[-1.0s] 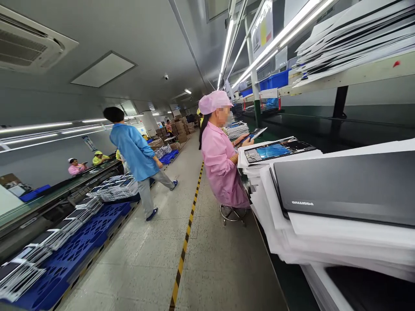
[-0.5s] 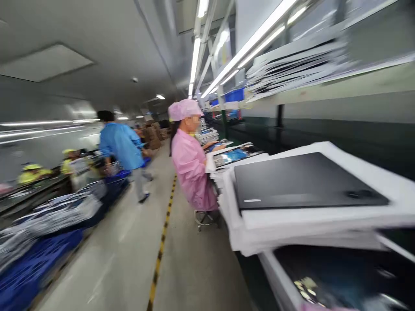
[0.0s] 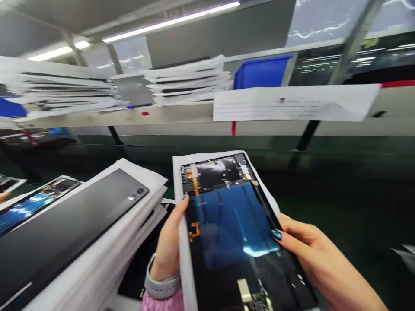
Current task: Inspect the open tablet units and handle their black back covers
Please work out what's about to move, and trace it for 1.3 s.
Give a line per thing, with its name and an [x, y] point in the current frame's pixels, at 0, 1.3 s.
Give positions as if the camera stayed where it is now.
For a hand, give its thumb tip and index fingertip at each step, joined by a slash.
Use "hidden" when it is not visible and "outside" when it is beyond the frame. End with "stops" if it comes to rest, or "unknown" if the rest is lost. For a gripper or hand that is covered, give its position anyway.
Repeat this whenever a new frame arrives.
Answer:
black tablet back cover with blue inner film: [237, 233] [238, 243]
white foam sheet: [227, 233] [233, 242]
left hand: [189, 197]/[205, 193] [198, 193]/[216, 179]
right hand: [267, 229]/[269, 248] [266, 233]/[255, 207]

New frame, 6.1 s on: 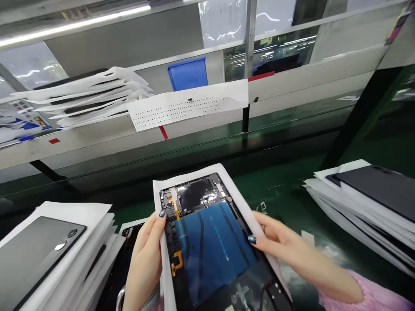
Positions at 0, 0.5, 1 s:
black tablet back cover with blue inner film: [211, 251] [232, 270] [231, 273]
white foam sheet: [209, 245] [231, 266] [230, 269]
left hand: [169, 210]/[169, 207] [194, 227]/[193, 221] [191, 246]/[186, 236]
right hand: [245, 234]/[230, 214] [261, 257]/[245, 240] [263, 264]/[251, 251]

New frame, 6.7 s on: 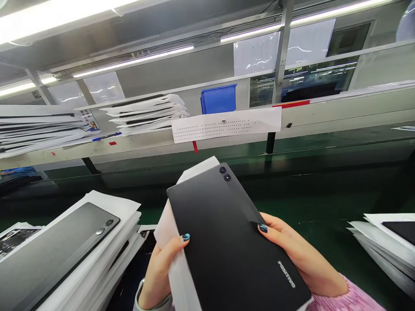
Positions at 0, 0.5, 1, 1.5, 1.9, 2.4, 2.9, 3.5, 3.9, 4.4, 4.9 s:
black tablet back cover with blue inner film: [230, 246] [244, 245] [250, 239] [247, 232] [251, 240] [231, 249] [221, 249] [209, 246] [210, 233] [214, 232] [215, 241]
white foam sheet: [211, 246] [210, 229] [213, 233] [218, 253] [209, 246] [209, 258] [211, 259] [213, 270] [214, 259] [220, 260] [202, 238]
left hand: [189, 230]/[181, 206] [168, 209]/[169, 196] [162, 210]/[165, 197] [189, 219]/[197, 209] [180, 214]/[187, 209] [178, 211]/[197, 206] [177, 213]/[198, 207] [167, 217]/[185, 207] [180, 216]/[190, 212] [180, 217]/[186, 214] [183, 223]/[196, 223]
right hand: [251, 223]/[240, 221] [257, 222]/[251, 220] [262, 216]/[256, 217] [255, 208]/[252, 210] [257, 218]/[250, 207] [240, 216]/[238, 224] [231, 216]/[232, 228] [231, 226]/[227, 226] [234, 221]/[228, 219] [235, 222]/[228, 220] [231, 237]/[230, 233]

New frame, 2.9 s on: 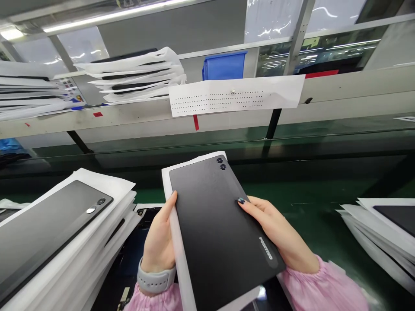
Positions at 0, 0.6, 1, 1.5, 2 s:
black tablet back cover with blue inner film: [220, 229] [208, 225] [210, 214] [214, 212] [215, 222]
white foam sheet: [211, 238] [212, 247] [213, 237] [219, 238] [202, 218]
left hand: [176, 193]/[197, 188] [165, 196]/[184, 187] [178, 196]/[189, 192] [178, 197]/[185, 194] [183, 204]/[197, 204]
right hand: [234, 197]/[233, 209] [232, 207]/[228, 207] [236, 202]/[229, 200] [237, 203]/[229, 201] [231, 217]/[229, 214]

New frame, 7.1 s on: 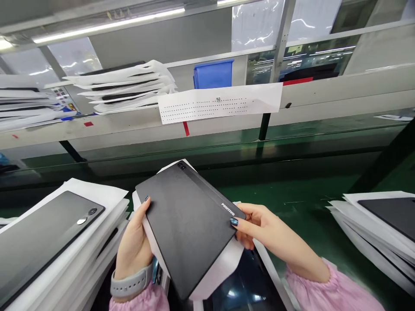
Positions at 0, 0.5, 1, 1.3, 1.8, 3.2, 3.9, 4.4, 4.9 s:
black tablet back cover with blue inner film: [188, 223] [202, 199] [188, 216] [192, 227] [188, 226] [173, 225] [189, 228] [190, 231] [208, 238]
white foam sheet: [191, 238] [192, 246] [178, 235] [180, 240] [184, 229] [171, 228] [184, 231] [190, 232] [208, 236]
left hand: [152, 202]/[160, 193] [149, 203]/[162, 191] [149, 201]/[170, 189] [154, 208]/[166, 197] [144, 209]/[160, 196] [137, 204]/[154, 196] [141, 205]/[155, 183] [148, 205]/[162, 184] [167, 204]/[189, 188]
right hand: [224, 219]/[234, 227] [241, 198]/[235, 181] [213, 258]/[183, 266] [225, 226]/[223, 217] [217, 219]/[219, 231] [215, 260]/[201, 274] [229, 206]/[226, 184] [222, 220]/[211, 218] [223, 216]/[217, 207]

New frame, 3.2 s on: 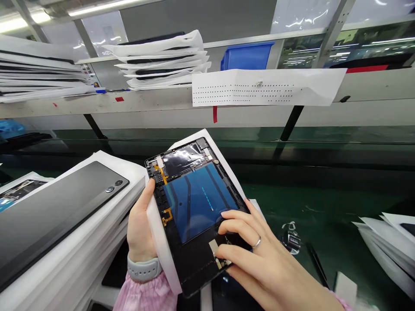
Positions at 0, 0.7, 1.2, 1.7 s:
black tablet back cover with blue inner film: [196, 209] [209, 215] [213, 218] [231, 228]
white foam sheet: [193, 212] [203, 217] [213, 219] [231, 226]
left hand: [160, 183]/[182, 178] [163, 185]/[180, 166] [170, 186]/[189, 167] [190, 188]/[216, 176]
right hand: [237, 252]/[222, 261] [256, 201]/[252, 178] [250, 214]/[234, 209] [249, 210]/[240, 200]

